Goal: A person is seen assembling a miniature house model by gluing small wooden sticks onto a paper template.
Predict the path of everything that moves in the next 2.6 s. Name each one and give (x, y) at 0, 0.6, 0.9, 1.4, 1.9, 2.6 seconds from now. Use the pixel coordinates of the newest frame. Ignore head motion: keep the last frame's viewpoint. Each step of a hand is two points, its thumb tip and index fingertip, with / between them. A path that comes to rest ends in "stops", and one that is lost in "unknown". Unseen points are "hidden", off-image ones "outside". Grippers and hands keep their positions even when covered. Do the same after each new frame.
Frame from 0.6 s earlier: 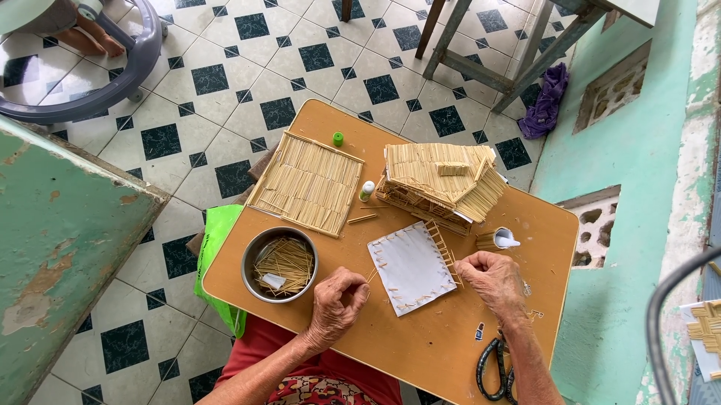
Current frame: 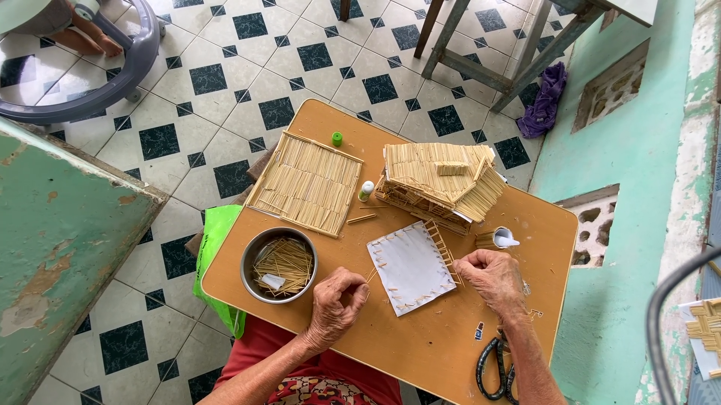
thin wooden stick: (372, 276) (371, 276) (372, 276) (372, 276) (371, 276) (402, 290)
left hand: (364, 282)/(362, 288) (365, 282)/(363, 287) (365, 282)/(363, 288) (365, 283)/(363, 288) (364, 282)/(363, 289) (397, 292)/(398, 293)
right hand: (456, 264)/(461, 273) (455, 262)/(460, 270) (457, 262)/(460, 269) (459, 260)/(459, 260) (452, 253)/(456, 258) (472, 252)/(474, 255)

